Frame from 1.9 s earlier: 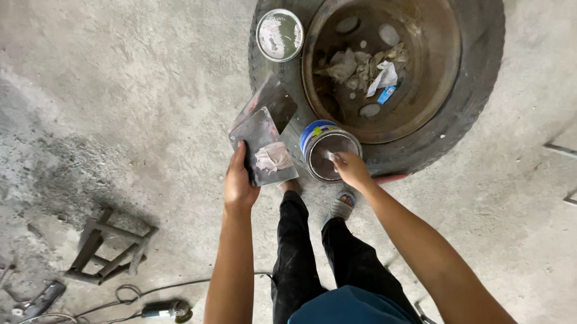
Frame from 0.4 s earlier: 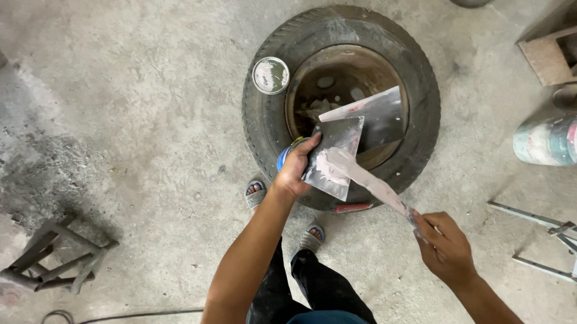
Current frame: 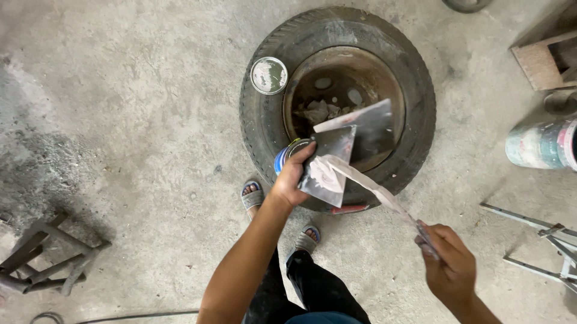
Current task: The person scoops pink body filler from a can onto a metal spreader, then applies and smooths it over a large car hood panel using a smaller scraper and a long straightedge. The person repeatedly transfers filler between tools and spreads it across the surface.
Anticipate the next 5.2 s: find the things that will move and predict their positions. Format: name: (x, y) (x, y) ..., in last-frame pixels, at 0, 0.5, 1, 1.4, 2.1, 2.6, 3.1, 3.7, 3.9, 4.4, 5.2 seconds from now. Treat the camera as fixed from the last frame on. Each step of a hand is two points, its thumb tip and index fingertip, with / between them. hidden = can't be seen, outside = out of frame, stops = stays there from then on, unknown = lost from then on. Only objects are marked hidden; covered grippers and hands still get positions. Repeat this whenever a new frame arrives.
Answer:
small metal spreader with corner hole: (328, 165) (317, 156) (293, 158) (263, 169) (292, 200) (347, 193) (336, 196) (326, 199) (331, 230) (324, 220) (334, 191)
wide metal scraper: (365, 129) (346, 113) (303, 122) (279, 135) (312, 161) (384, 152) (384, 181) (383, 208) (396, 235) (386, 215) (394, 194)
filler-coated stir stick: (379, 192) (381, 205) (371, 207) (278, 169) stops
red hardener tube: (351, 209) (351, 209) (351, 209) (351, 209) (361, 207) (413, 260) outside outside outside outside outside
left hand: (313, 144)/(331, 148) (298, 137)/(317, 142) (271, 144)/(290, 147) (243, 157)/(258, 152) (272, 184)/(289, 180) (326, 168)/(346, 170) unknown
right hand: (419, 243)/(417, 228) (432, 255)/(428, 237) (409, 242)/(392, 231) (341, 206)/(342, 204) (358, 216)/(364, 203) (418, 271)/(402, 251) outside/(355, 317) outside outside outside outside

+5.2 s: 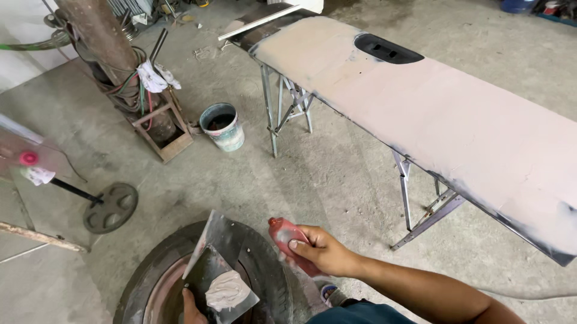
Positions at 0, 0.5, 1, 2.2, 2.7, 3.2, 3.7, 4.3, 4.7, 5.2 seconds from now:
small metal spreader with corner hole: (221, 286) (239, 277) (251, 269) (271, 270) (266, 270) (224, 308) (242, 310) (258, 270) (233, 229) (244, 155)
wide metal scraper: (216, 238) (237, 228) (247, 217) (260, 222) (252, 228) (196, 286) (217, 284) (251, 218) (295, 156) (288, 115)
red hardener tube: (293, 245) (290, 235) (255, 244) (244, 258) (268, 203) (254, 250) (249, 271) stops
left hand: (184, 280)/(199, 270) (203, 274)/(225, 257) (212, 268)/(238, 253) (236, 267)/(259, 255) (230, 270)/(248, 264) outside/(214, 317) outside/(231, 320) (237, 277)/(228, 265) (215, 228)/(232, 218) (226, 155)/(243, 153)
right hand: (291, 243)/(281, 248) (297, 236)/(282, 223) (277, 240)/(270, 238) (285, 249)/(283, 243) (283, 242)/(286, 237) (269, 252)/(267, 249) (295, 283)/(294, 265) (260, 204)/(256, 209) (304, 157)/(299, 150) (289, 124)/(274, 116)

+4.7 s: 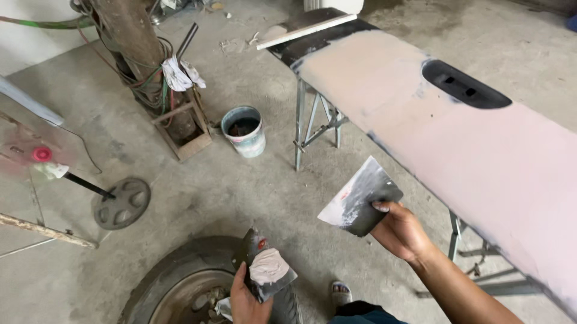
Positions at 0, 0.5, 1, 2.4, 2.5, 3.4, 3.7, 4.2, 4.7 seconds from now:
small metal spreader with corner hole: (264, 265) (286, 177) (266, 134) (312, 89) (310, 97) (317, 149) (316, 143) (313, 146) (312, 140)
wide metal scraper: (361, 198) (355, 140) (276, 127) (317, 67) (318, 77) (297, 144) (302, 142) (316, 137) (286, 125)
left hand: (243, 261)/(264, 250) (265, 175)/(284, 172) (256, 132)/(272, 140) (310, 77)/(314, 91) (312, 86)/(311, 101) (326, 135)/(328, 153) (324, 125)/(326, 142) (313, 134)/(310, 152) (312, 123)/(320, 139)
right hand: (376, 204)/(365, 190) (354, 152)/(337, 139) (282, 137)/(260, 134) (302, 76)/(301, 58) (302, 85)/(302, 67) (291, 151)/(302, 129) (290, 147)/(300, 122) (297, 150)/(300, 126) (278, 134)/(279, 113)

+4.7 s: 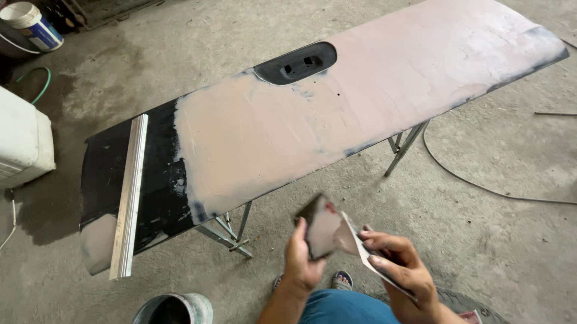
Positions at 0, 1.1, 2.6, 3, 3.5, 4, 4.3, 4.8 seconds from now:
small metal spreader with corner hole: (320, 226) (344, 226) (340, 221) (351, 223) (330, 213) (335, 211) (340, 212) (313, 200)
wide metal scraper: (371, 255) (386, 248) (377, 242) (380, 197) (388, 236) (395, 206) (392, 212) (389, 241)
left hand: (297, 219)/(316, 215) (324, 215)/(343, 212) (323, 209)/(345, 205) (332, 212)/(342, 225) (308, 206)/(326, 202) (315, 204)/(332, 201) (325, 206)/(341, 212) (294, 198)/(310, 195)
right hand: (370, 271)/(360, 261) (384, 261)/(374, 249) (383, 252)/(368, 240) (387, 222)/(364, 212) (388, 249)/(377, 237) (392, 229)/(367, 219) (387, 223)/(359, 219) (389, 261)/(360, 254)

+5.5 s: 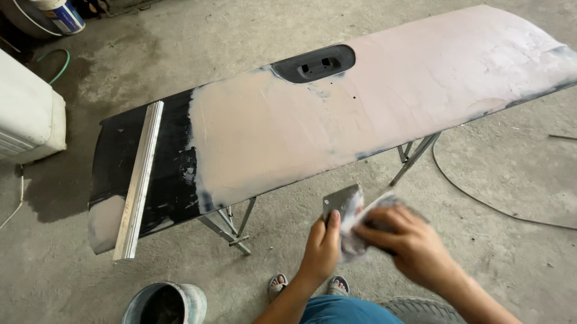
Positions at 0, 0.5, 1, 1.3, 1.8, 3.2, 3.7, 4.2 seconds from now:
small metal spreader with corner hole: (345, 221) (345, 226) (329, 220) (343, 229) (319, 213) (335, 238) (316, 224) (306, 217)
wide metal scraper: (388, 221) (381, 243) (394, 231) (398, 220) (384, 250) (364, 262) (359, 243) (326, 266)
left hand: (334, 212)/(345, 225) (319, 216)/(338, 214) (311, 212)/(331, 209) (329, 219)/(340, 228) (301, 212)/(315, 206) (315, 218)/(341, 228) (301, 210)/(318, 221) (289, 199)/(308, 209)
right hand: (378, 241)/(359, 233) (385, 260)/(376, 246) (383, 247)/(362, 234) (384, 236)/(359, 230) (387, 270)/(366, 261) (369, 282)/(351, 248) (355, 271)/(321, 243) (328, 292)/(292, 265)

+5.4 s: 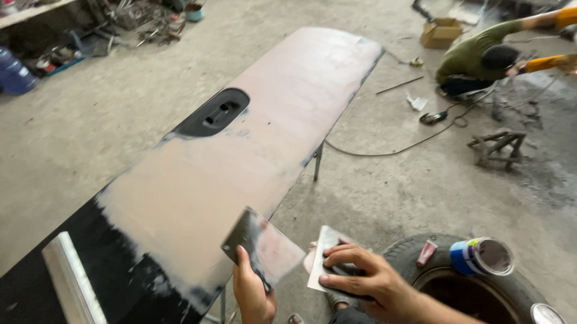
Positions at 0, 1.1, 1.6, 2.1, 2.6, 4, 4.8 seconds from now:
small metal spreader with corner hole: (263, 249) (279, 256) (283, 255) (300, 263) (265, 251) (247, 252) (276, 249)
wide metal scraper: (339, 265) (344, 270) (342, 232) (328, 227) (326, 273) (327, 280) (336, 246)
left hand: (242, 249)/(262, 236) (248, 256)/(266, 244) (260, 256)/(281, 247) (284, 254)/(300, 259) (239, 253)/(258, 238) (228, 258)/(249, 256) (254, 250)/(271, 240)
right hand: (336, 298)/(320, 283) (338, 278)/(325, 268) (352, 254)/(315, 250) (333, 251)/(299, 255) (332, 292)/(317, 287) (328, 313)/(305, 307) (327, 268)/(300, 265)

